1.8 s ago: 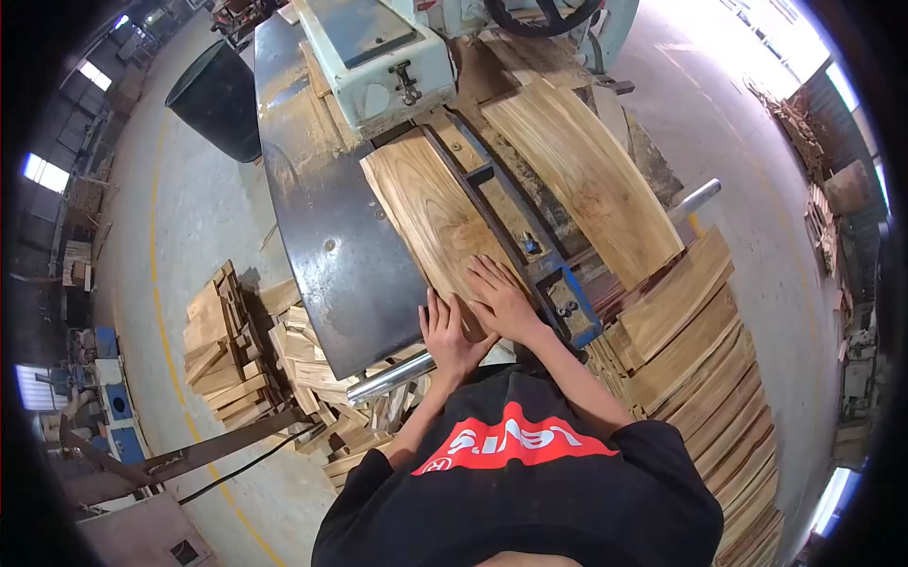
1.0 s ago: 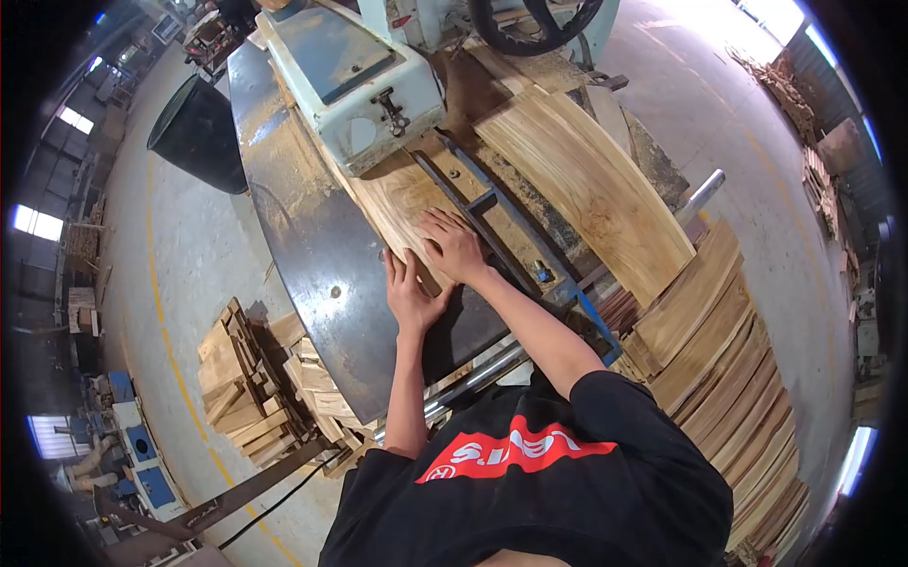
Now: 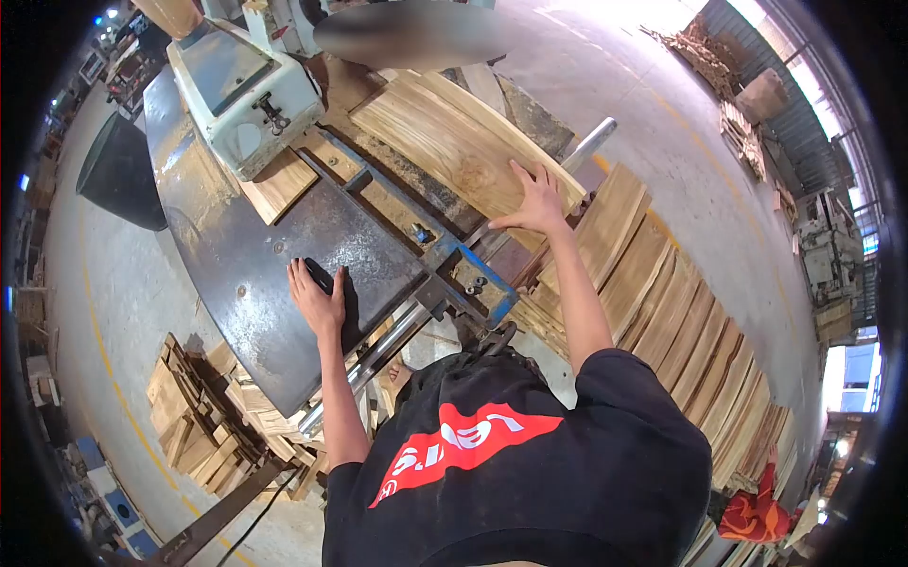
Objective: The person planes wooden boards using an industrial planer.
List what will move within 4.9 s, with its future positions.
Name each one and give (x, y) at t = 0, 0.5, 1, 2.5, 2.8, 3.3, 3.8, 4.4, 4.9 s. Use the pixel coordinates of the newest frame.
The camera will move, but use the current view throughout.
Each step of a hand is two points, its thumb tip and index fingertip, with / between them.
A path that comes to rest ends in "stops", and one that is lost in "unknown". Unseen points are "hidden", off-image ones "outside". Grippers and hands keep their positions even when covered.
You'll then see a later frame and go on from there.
knotty wooden board with an uneven edge: (457, 146) (374, 236) (341, 264) (336, 283) (302, 313) (324, 323) (280, 393) (234, 465) (232, 448)
wide golden wooden board: hidden (477, 155) (477, 155) (477, 155) (477, 155) (477, 155) (477, 155) (463, 145) (511, 119)
left hand: (340, 269)/(299, 258) (322, 294)/(294, 286) (359, 305)/(318, 286) (339, 306)/(314, 296) (325, 324)/(325, 306) (330, 351)/(332, 324) (263, 430)/(258, 379) (213, 481)/(218, 436) (251, 416)/(237, 416)
right hand: (493, 226)/(512, 161) (420, 311)/(426, 240) (391, 338)/(386, 281) (405, 356)/(406, 318) (389, 409)/(360, 370) (392, 380)/(373, 338) (417, 300)/(416, 271) (537, 230)/(519, 185) (563, 149)/(554, 117)

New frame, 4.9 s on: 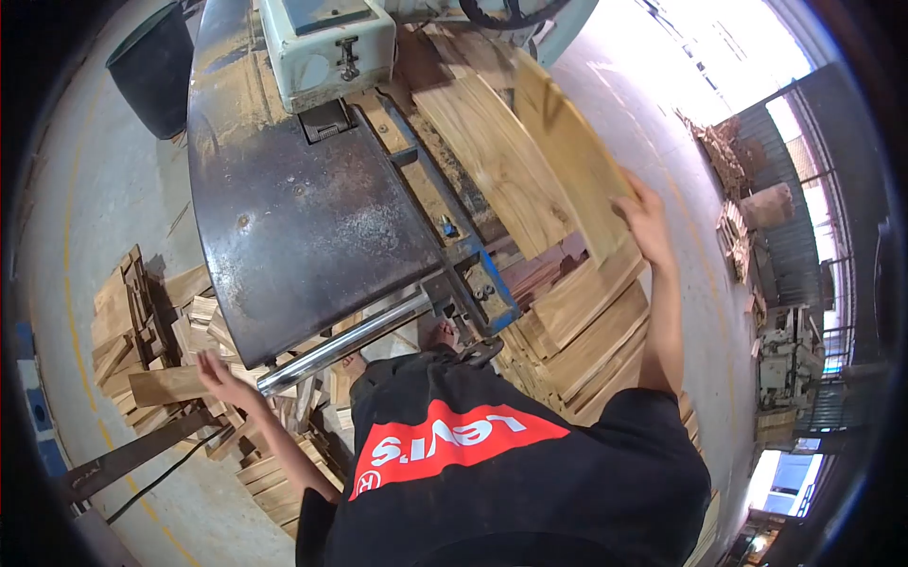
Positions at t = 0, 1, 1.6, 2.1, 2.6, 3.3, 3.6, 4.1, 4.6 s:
knotty wooden board with an uneven edge: (167, 386) (196, 393) stops
wide golden wooden board: (575, 156) (363, 215) (347, 183) (344, 134) (345, 110) (401, 121) (401, 121) (401, 121) hidden
wide wooden board with a dark knot: (494, 159) (494, 159) (494, 159) (494, 159) (494, 159) (494, 159) (505, 160) (501, 157) (532, 184)
left hand: (212, 356)/(194, 352) (391, 346)/(342, 294) (389, 324)/(330, 266) unknown
right hand: (616, 198)/(614, 168) (448, 294)/(431, 292) (421, 289)/(412, 310) (393, 245)/(382, 267) (372, 209)/(362, 221) (465, 213)/(475, 213) (516, 240)/(532, 213) (520, 235)/(527, 209) (598, 229)/(595, 212)

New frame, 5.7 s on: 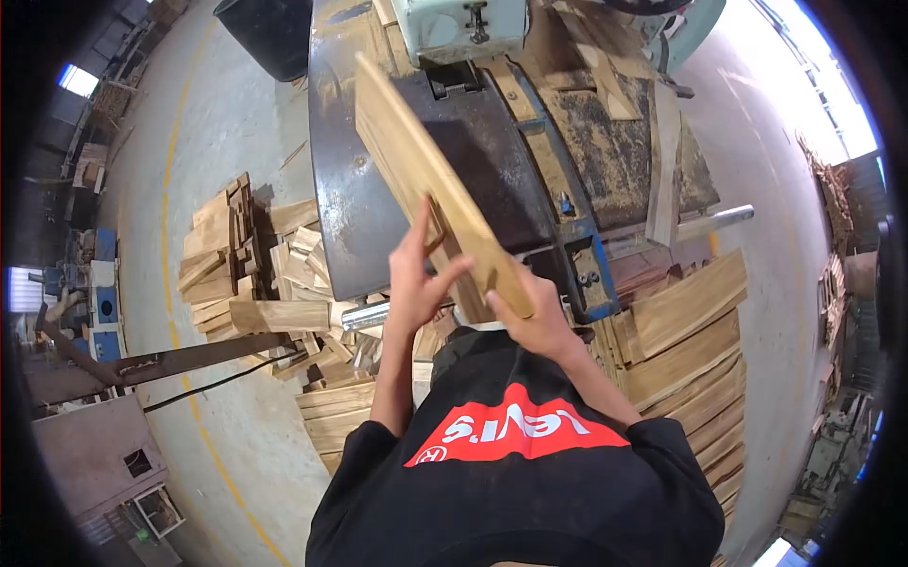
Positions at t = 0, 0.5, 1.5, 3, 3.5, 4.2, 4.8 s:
wide wooden board with a dark knot: (433, 191) (460, 191) (445, 110) (396, 97) hidden hidden hidden
left hand: (473, 261)/(423, 197) (490, 313)/(439, 243) (468, 192)/(422, 130) (515, 464)/(533, 455) (486, 477)/(505, 459) (369, 474)/(374, 456) (394, 444)/(407, 423)
right hand: (479, 318)/(493, 250) (523, 283)/(516, 289) (490, 176)/(479, 186) (432, 154)/(434, 157) (404, 364)/(403, 363) (359, 403)/(369, 396) (318, 440)/(306, 437)

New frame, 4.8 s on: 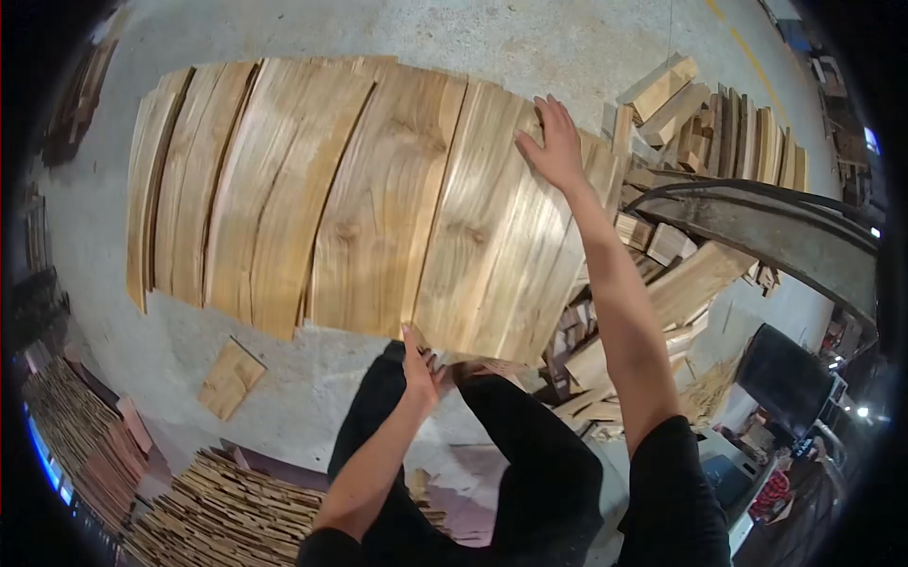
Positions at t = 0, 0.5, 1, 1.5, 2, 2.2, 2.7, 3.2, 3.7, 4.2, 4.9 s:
bundle of wooden boards: (511, 227) (529, 240) (532, 244) (534, 246) (524, 246) (524, 262) (531, 278) (532, 278) (545, 308) (573, 412) outside
pale wooden board with two knots: (485, 224) (510, 238) (520, 240) (523, 245) (508, 242) (508, 259) (532, 281) (528, 277) (534, 305) (557, 408) outside
left hand: (404, 326)/(422, 338) (426, 322)/(439, 330) (452, 329)/(454, 334) (465, 325)/(464, 319) (468, 331)/(468, 321) (475, 350)/(474, 340) (496, 367)/(452, 361) (466, 337)/(464, 329) (527, 397)/(512, 374) (522, 542)/(505, 509) outside
right hand: (515, 129)/(536, 99) (534, 143)/(561, 125) (568, 150)/(602, 127) (592, 250)/(566, 255) (575, 254)/(559, 244) (574, 277)/(563, 270) (583, 298)/(575, 290) (598, 280)/(588, 275) (619, 299)/(600, 282) (645, 408)/(622, 398) outside

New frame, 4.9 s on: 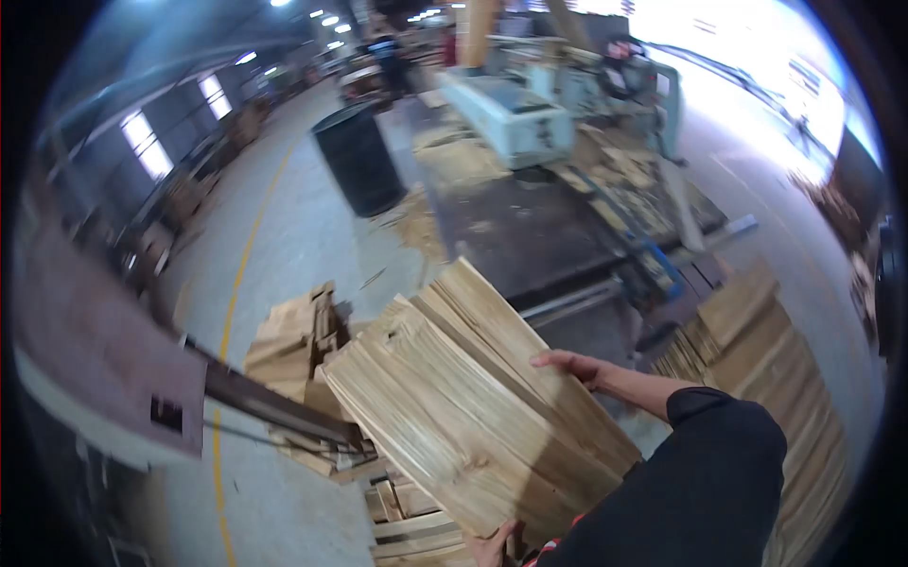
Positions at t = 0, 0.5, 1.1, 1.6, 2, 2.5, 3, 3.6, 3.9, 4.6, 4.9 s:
bundle of wooden boards: (475, 404) (625, 251) (659, 203) (647, 201) (650, 194) stops
pale wooden board with two knots: (440, 425) (629, 220) (660, 167) (653, 172) (657, 162) (612, 164) (556, 175) (569, 191) (562, 176) (535, 171) (544, 150)
left hand: (511, 515)/(486, 505) (586, 357)/(561, 344) (663, 225)/(653, 239) (637, 232)/(602, 214) (640, 226)/(615, 216) (578, 207)/(564, 201) (566, 232)/(536, 220) (581, 310)/(552, 253) (579, 284)/(545, 234) (545, 233)/(515, 199) (549, 253)/(517, 234)
right hand: (528, 359)/(513, 369) (682, 234)/(661, 247) (678, 179)/(668, 193) (659, 187)/(661, 177) (670, 204)/(667, 183) (627, 196)/(626, 186) (561, 222)/(565, 221) (584, 263)/(584, 243) (573, 242)/(574, 226) (541, 198)/(542, 188) (575, 203)/(573, 193)

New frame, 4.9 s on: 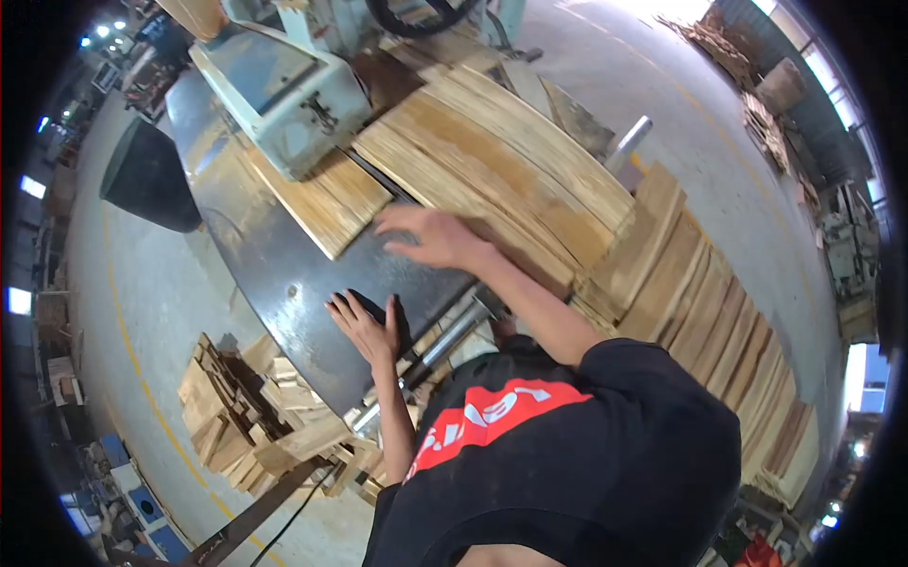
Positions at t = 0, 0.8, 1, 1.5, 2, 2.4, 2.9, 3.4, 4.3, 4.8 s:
narrow wooden board with a bark streak: (457, 201) (473, 240) (432, 265) (403, 310) (397, 323) (295, 400) (261, 446) (265, 410) stops
narrow light wooden board: hidden hidden hidden (470, 232) (470, 232) (463, 207) (467, 218) (380, 296) (375, 222) (360, 205)
left hand: (388, 295)/(340, 288) (419, 329)/(397, 316) (434, 345)/(418, 329) (382, 369)/(420, 321) (369, 350)/(411, 311) (284, 425)/(296, 380) (270, 427)/(279, 413) (369, 348)/(355, 333) (411, 263)/(369, 249) (359, 250)/(338, 235)
right hand: (396, 246)/(389, 226) (470, 234)/(460, 249) (452, 247)/(410, 279) (437, 311)/(413, 327) (447, 309)/(440, 312) (490, 267)/(516, 205) (492, 265)/(502, 212) (414, 342)/(411, 290) (411, 284)/(401, 244) (365, 252)/(363, 212)

